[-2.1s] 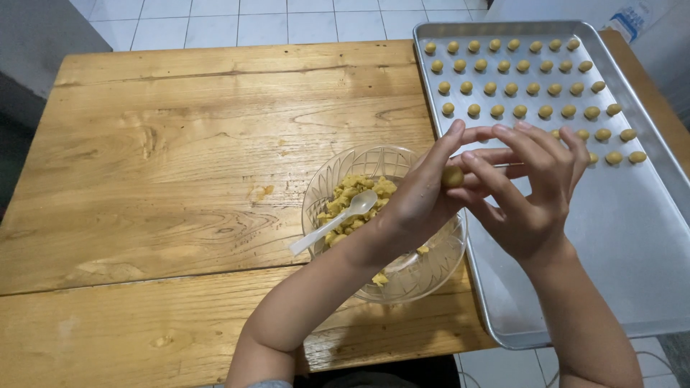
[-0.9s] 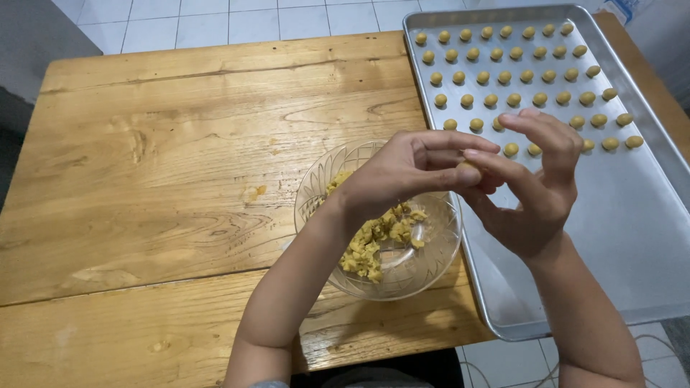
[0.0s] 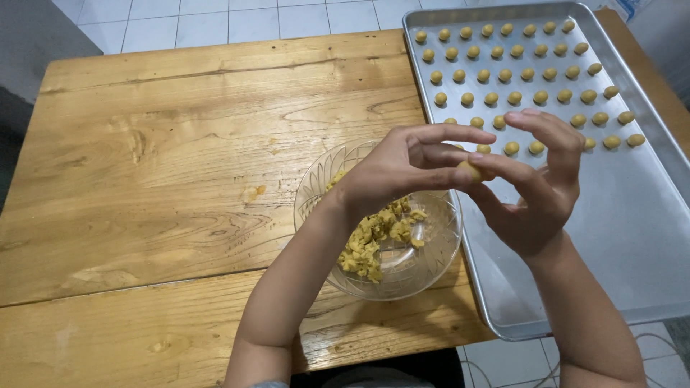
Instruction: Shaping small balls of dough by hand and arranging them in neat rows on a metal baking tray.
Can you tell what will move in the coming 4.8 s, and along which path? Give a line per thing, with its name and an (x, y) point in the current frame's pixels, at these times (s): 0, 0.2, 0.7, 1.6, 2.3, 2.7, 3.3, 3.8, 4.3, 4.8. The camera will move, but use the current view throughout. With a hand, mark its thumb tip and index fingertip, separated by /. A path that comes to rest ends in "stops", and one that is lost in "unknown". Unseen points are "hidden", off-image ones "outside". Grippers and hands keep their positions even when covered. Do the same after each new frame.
small yellow dough ball: (470, 171) (465, 171) (469, 182) (469, 187) (469, 190) (472, 190) (473, 187) (470, 186) (471, 182) (620, 133)
left hand: (470, 177)/(491, 141) (474, 184)/(487, 146) (468, 191)/(500, 149) (468, 200)/(500, 153) (471, 208)/(501, 146) (467, 196)/(499, 145) (469, 194)/(497, 141) (469, 194)/(495, 144) (474, 188)/(494, 144) (518, 200)/(517, 134)
right hand: (456, 170)/(475, 151) (459, 173)/(474, 155) (456, 181)/(475, 154) (455, 189)/(471, 166) (453, 193)/(476, 166) (459, 193)/(476, 175) (456, 185)/(472, 168) (456, 184)/(471, 168) (458, 177)/(474, 164) (598, 144)/(628, 116)

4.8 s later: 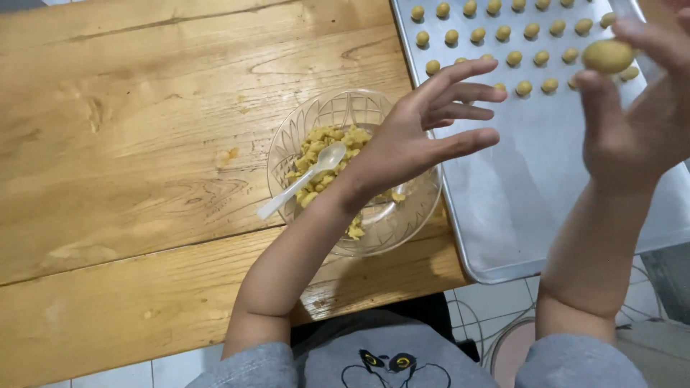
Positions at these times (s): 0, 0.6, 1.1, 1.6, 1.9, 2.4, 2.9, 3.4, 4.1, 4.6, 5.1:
small yellow dough ball: (608, 56) (466, 114) (538, 93) (653, 88) (648, 94) (639, 95) stops
white plastic spoon: (304, 180) (304, 180) (304, 180) (304, 180) (304, 180) (304, 180) (304, 180) (308, 167) (308, 162) (309, 166) (306, 170)
left hand: (492, 140)/(494, 65) (422, 154)/(450, 97) unknown
right hand: (584, 71)/(619, 35) (467, 118)/(467, 106) (534, 96)/(535, 86) (647, 89)/(651, 81) (647, 95)/(644, 88) (668, 90)/(662, 75) (652, 79)/(655, 56) (415, 159)/(386, 144) (393, 186)/(388, 172) (395, 170)/(389, 168) (385, 145)/(361, 127)

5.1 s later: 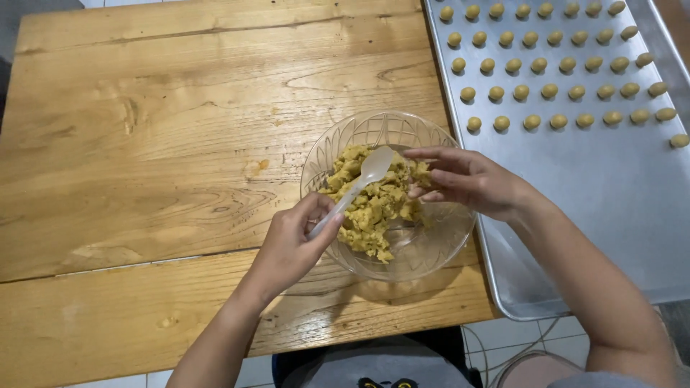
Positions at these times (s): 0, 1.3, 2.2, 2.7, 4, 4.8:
white plastic spoon: (351, 194) (363, 202) (363, 205) (373, 217) (381, 229) (387, 229)
small yellow dough ball: hidden (433, 178) (431, 182) (418, 201) (410, 214) (417, 212)
left hand: (339, 218)/(338, 214) (347, 231)/(345, 224) (348, 232)/(354, 214) (359, 239)/(366, 221) (364, 250)/(372, 232) (366, 246)/(373, 231)
right hand: (432, 175)/(407, 154) (438, 182)/(419, 167) (432, 192)/(417, 169) (421, 207)/(407, 196) (418, 245)/(391, 192) (414, 213)/(397, 203)

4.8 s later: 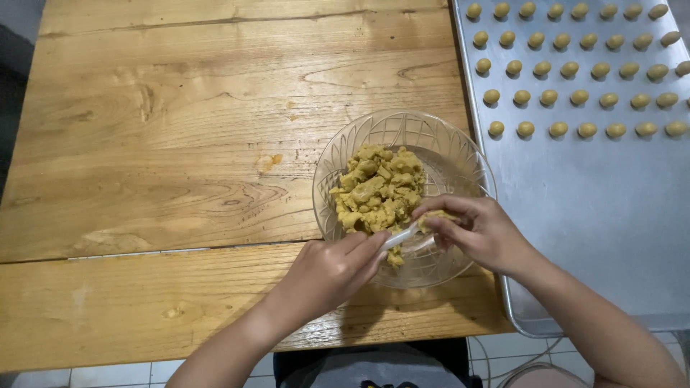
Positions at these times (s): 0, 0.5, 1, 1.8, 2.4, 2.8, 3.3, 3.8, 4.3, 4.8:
white plastic spoon: (401, 236) (398, 233) (400, 234) (396, 227) (400, 224) (372, 201) (349, 238) stops
small yellow dough ball: (433, 220) (434, 213) (429, 216) (427, 205) (435, 197) (453, 179) (447, 194) (430, 160) hidden hidden
left hand: (378, 253)/(386, 237) (380, 255)/(384, 239) (381, 258)/(387, 238) (381, 250)/(386, 232) (378, 244)/(384, 226) (351, 223)/(355, 209) (440, 214)/(426, 108) (444, 85)/(492, 47) (425, 83)/(430, 30) (373, 113)/(440, 44)
right hand: (430, 221)/(412, 209) (474, 202)/(421, 178) (445, 202)/(435, 199) (419, 217)/(419, 181) (426, 203)/(424, 175) (449, 180)/(449, 168) (456, 200)/(452, 175) (452, 184)/(449, 160) (466, 226)/(598, 131) (357, 270)/(351, 138)

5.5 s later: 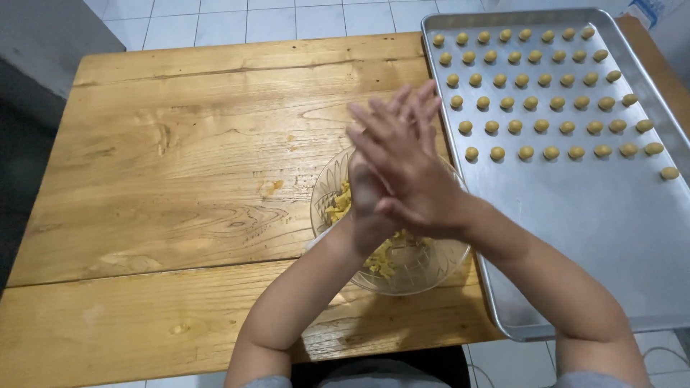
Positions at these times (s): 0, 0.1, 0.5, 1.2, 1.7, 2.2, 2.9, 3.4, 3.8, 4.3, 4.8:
left hand: (384, 128)/(422, 93) (382, 129)/(417, 92) (396, 132)/(452, 104) (374, 125)/(428, 95) (364, 230)/(356, 146) (399, 186)/(458, 128) (396, 152)/(450, 120) (416, 160)/(469, 133) (416, 148)/(460, 121) (407, 166)/(468, 125) (411, 128)/(462, 124)
right hand: (371, 205)/(345, 132) (360, 227)/(328, 156) (366, 252)/(314, 189) (377, 220)/(336, 153) (396, 201)/(358, 122) (389, 208)/(352, 133) (378, 241)/(326, 169) (390, 211)/(352, 132) (382, 186)/(354, 108) (384, 230)/(339, 150) (409, 200)/(411, 171)

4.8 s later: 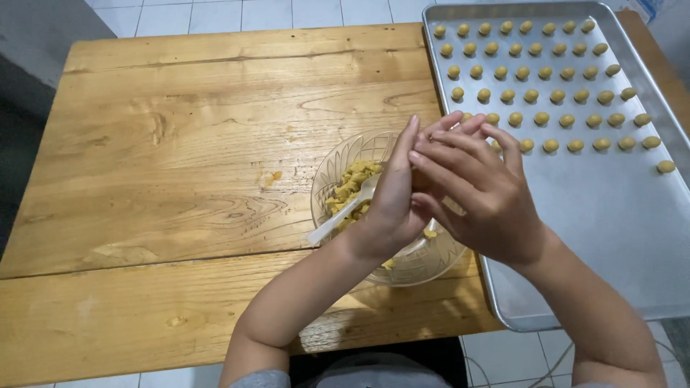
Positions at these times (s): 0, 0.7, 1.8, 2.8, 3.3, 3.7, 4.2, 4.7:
small yellow dough ball: hidden (482, 171) (475, 180) (481, 180) (480, 180) (479, 185) (576, 170) outside
left hand: (414, 116)/(465, 114) (472, 170)/(485, 150) (473, 178)/(492, 139) (476, 181)/(492, 145) (477, 179)/(492, 151) (479, 184)/(496, 150) (497, 187)/(509, 149) (568, 261)/(568, 253)
right hand: (411, 189)/(414, 160) (460, 176)/(483, 143) (458, 175)/(493, 166) (461, 173)/(490, 164) (461, 176)/(490, 163) (462, 175)/(488, 169) (554, 178)/(591, 153) (679, 146)/outside

